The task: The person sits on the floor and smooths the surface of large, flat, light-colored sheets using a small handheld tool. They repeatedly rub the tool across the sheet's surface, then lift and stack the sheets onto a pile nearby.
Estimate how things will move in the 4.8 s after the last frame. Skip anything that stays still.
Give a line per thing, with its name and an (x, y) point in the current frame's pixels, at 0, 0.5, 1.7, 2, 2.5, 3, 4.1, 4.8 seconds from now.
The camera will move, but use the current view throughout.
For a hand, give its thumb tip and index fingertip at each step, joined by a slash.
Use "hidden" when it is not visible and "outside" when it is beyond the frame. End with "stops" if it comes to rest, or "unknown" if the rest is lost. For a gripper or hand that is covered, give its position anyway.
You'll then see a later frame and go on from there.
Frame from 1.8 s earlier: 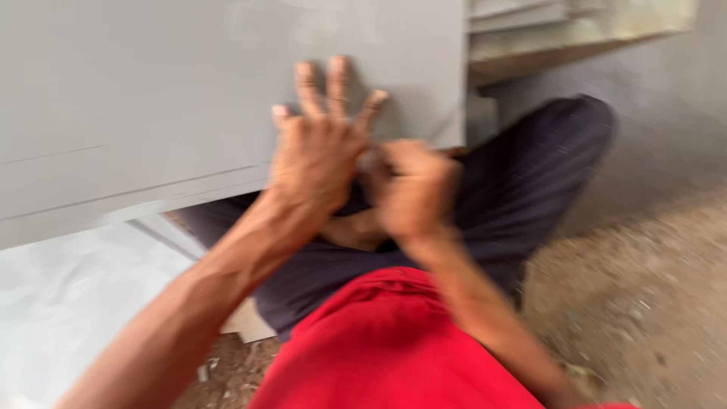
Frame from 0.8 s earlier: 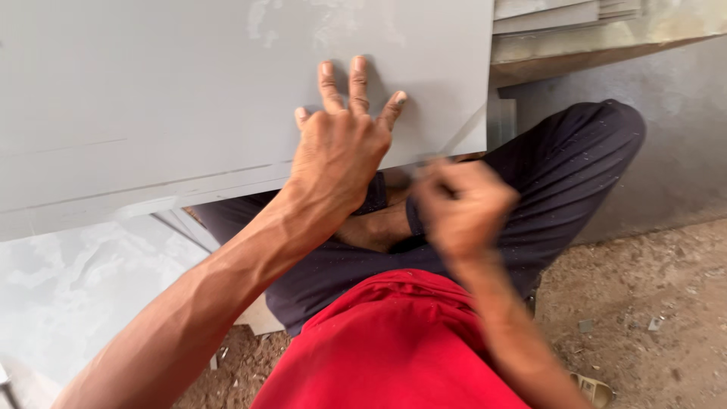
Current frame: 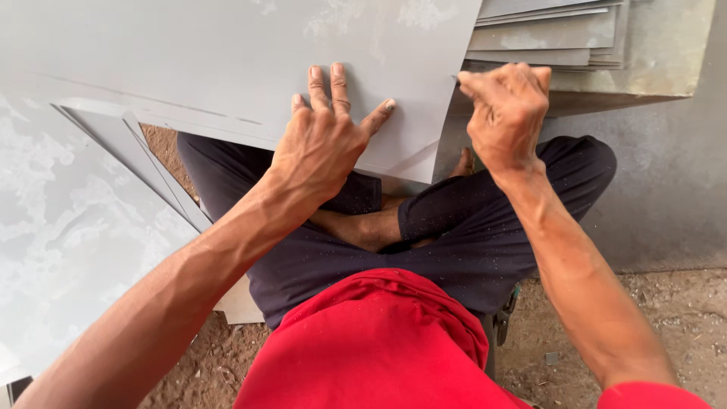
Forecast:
small dark metal scribing tool: (457, 80) (544, 200) (441, 182) (473, 144) (525, 169) (356, 166) hidden (395, 199)
light gray sheet with white blotches: (256, 51) (291, 72) (308, 62) (307, 64) (312, 48) (303, 50) (265, 29) (164, 67)
left hand: (339, 137)/(382, 101) (201, 148)/(294, 172) (329, 169)/(387, 101) (333, 160)/(395, 98) (333, 160)/(391, 104) (337, 165)/(388, 101) (261, 150)/(326, 121) (191, 219)/(201, 238)
right hand: (463, 81)/(458, 84) (553, 174)/(546, 164) (440, 206)/(445, 203) (441, 140)/(450, 131) (532, 168)/(526, 156) (384, 177)/(394, 173) (423, 189)/(412, 171) (356, 198)/(370, 203)

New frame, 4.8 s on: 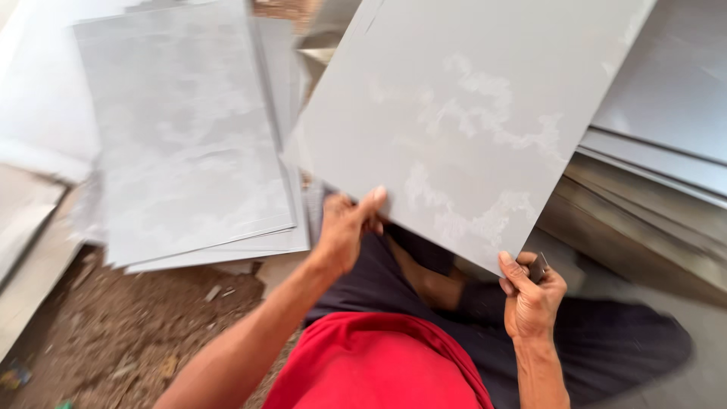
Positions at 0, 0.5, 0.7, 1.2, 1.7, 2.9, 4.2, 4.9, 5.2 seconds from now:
small dark metal scribing tool: (537, 268) (301, 201) (285, 199) (267, 199) (283, 192) (199, 279) hidden hidden (203, 155)
light gray sheet with white blotches: (471, 97) (181, 141) (135, 139) (129, 157) (101, 165) (1, 361) outside stops
bunch of light gray sheets: (187, 136) (187, 136) (187, 136) (179, 255) (167, 249) (30, 365) (92, 333) stops
gray sheet with a glossy band: hidden hidden hidden hidden hidden (173, 132) (161, 139) (15, 160) outside
left hand: (377, 194)/(371, 211) (187, 240)/(194, 246) (196, 250)/(197, 250) (218, 245)/(222, 258) (189, 236)/(189, 246) outside (200, 252)/(177, 232) (98, 197)/(95, 203) outside
right hand: (501, 250)/(512, 260) (286, 206)/(295, 206) (270, 199)/(280, 195) (254, 195)/(267, 202) (269, 186)/(268, 201) (183, 281)/(184, 287) (247, 216)/(243, 227) (198, 183)/(215, 192) (181, 130)/(165, 149)

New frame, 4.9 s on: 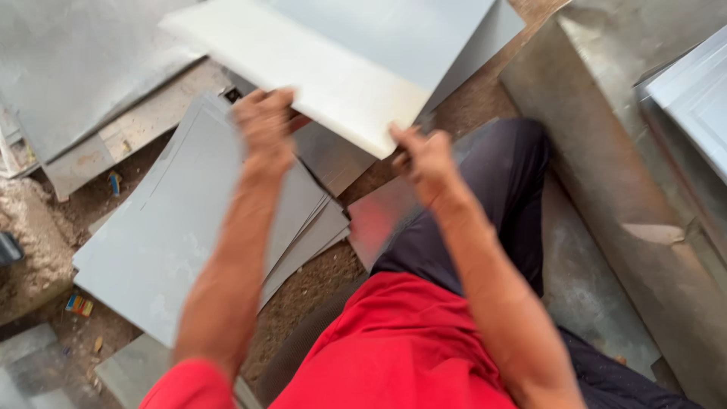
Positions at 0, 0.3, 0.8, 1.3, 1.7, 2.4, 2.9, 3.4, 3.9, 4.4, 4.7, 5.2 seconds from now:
small dark metal scribing tool: hidden (422, 104) (427, 150) (378, 194) (388, 182) (376, 201) (499, 295) outside outside outside outside outside
gray sheet with a glossy band: (358, 45) (272, 39) (162, 138) (164, 193) (211, 258) (211, 258) hidden hidden hidden hidden hidden hidden
gray sheet with a glossy band: (483, 51) (483, 51) (483, 51) (483, 51) (398, 56) (320, 146) (694, 332) stops
dark gray scratched metal sheet: (699, 97) (699, 97) (699, 97) (699, 97) (699, 97) (699, 97) (699, 97) outside (664, 128) outside (723, 206) (683, 164)
left hand: (292, 89)/(288, 94) (99, 21)/(115, 18) (84, 194)/(88, 187) (274, 213)/(240, 191) (298, 193)/(289, 199) (190, 221)/(167, 199) (357, 197)/(340, 169) outside outside outside outside (718, 351)/outside
right hand: (393, 127)/(405, 144) (423, 68)/(386, 76) (412, 141)/(398, 153) (380, 166)/(362, 176) (380, 167)/(376, 177) (364, 197)/(363, 197) (429, 274)/(419, 251) outside outside outside outside outside

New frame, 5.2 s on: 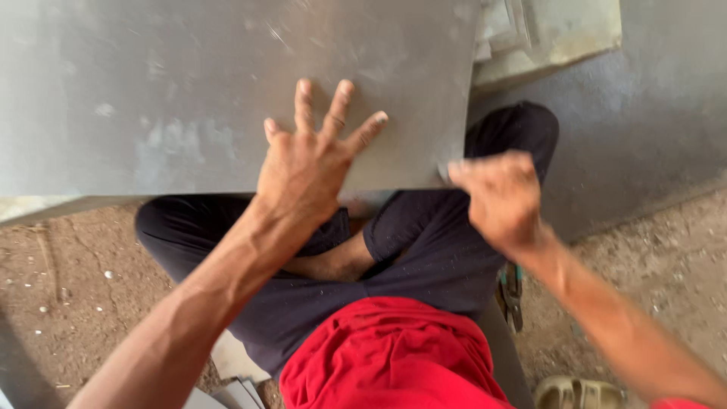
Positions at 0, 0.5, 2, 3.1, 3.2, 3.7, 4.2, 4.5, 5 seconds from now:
small dark metal scribing tool: (445, 173) hidden (481, 181) (507, 175) (467, 158) (442, 146) (420, 137) (408, 131) (469, 148)
dark gray scratched metal sheet: (233, 80) (260, 92) (243, 91) (230, 98) (230, 97) (227, 113) (240, 118) (242, 119) (236, 110)
left hand: (336, 183)/(387, 120) (356, 171)/(404, 96) (307, 172)/(371, 114) (263, 238)/(273, 150) (293, 196)/(314, 118) (287, 205)/(320, 145) (298, 189)/(333, 127) (319, 179)/(348, 112) (318, 182)/(352, 113)
right hand: (470, 148)/(454, 148) (471, 235)/(469, 233) (495, 178)/(502, 166) (519, 173)/(504, 158) (475, 159)/(472, 142) (379, 156)/(363, 155) (381, 237)/(376, 237) (417, 143)/(420, 132) (465, 131)/(459, 129)

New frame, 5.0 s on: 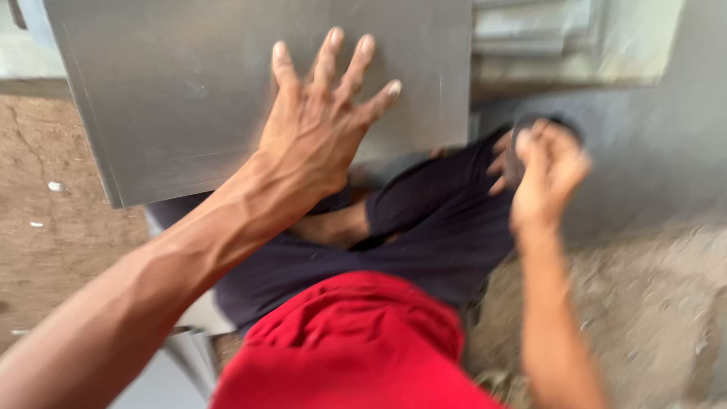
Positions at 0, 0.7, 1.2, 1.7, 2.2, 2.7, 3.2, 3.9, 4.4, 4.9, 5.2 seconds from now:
small dark metal scribing tool: (515, 153) (500, 182) (411, 121) (391, 102) (526, 216) (491, 109) (459, 83) (491, 151) (532, 157) (527, 193) (460, 88)
dark gray scratched metal sheet: (261, 62) (241, 69) (201, 73) (198, 73) (250, 30) (247, 33) (230, 46) (288, 21) (299, 35) (262, 38) (239, 34)
left hand: (346, 159)/(399, 92) (296, 164)/(363, 105) (248, 164)/(325, 122) (250, 168)/(323, 115) (211, 172)/(248, 144) (333, 174)/(394, 130) (337, 178)/(390, 126) (393, 136)/(450, 83) (391, 140)/(451, 83) (331, 152)/(404, 99) (336, 145)/(394, 99)
right hand: (516, 135)/(508, 131) (474, 160)/(480, 151) (422, 116)/(415, 110) (406, 120)/(390, 113) (531, 203)/(526, 196) (503, 119)/(509, 110) (473, 120)/(463, 106) (475, 143)/(478, 142) (548, 171)/(548, 155) (493, 171)/(500, 161) (477, 106)/(474, 98)

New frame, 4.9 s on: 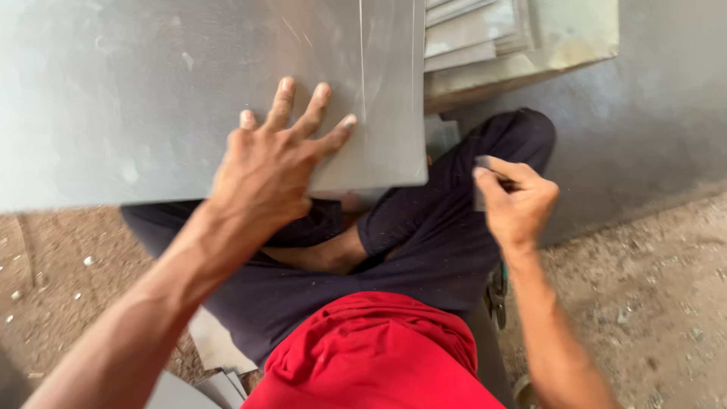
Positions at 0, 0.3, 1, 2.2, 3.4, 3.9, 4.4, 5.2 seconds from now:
small dark metal scribing tool: (482, 184) (400, 95) hidden hidden (476, 143) (489, 163) (452, 167) (393, 174)
dark gray scratched metal sheet: (204, 85) (185, 84) (200, 91) (222, 104) (275, 87) (231, 84) (156, 83) (175, 77)
left hand: (290, 174)/(347, 115) (297, 166)/(341, 116) (270, 192)/(321, 156) (297, 189)/(321, 125) (335, 166)/(380, 100) (295, 165)/(342, 100) (227, 170)/(296, 108) (239, 215)/(257, 221)
right hand: (446, 168)/(451, 157) (420, 109)/(414, 103) (432, 221)/(426, 217) (381, 189)/(375, 191) (483, 152)/(483, 135) (464, 146)/(470, 132) (381, 111)/(366, 105) (378, 171)/(382, 181)

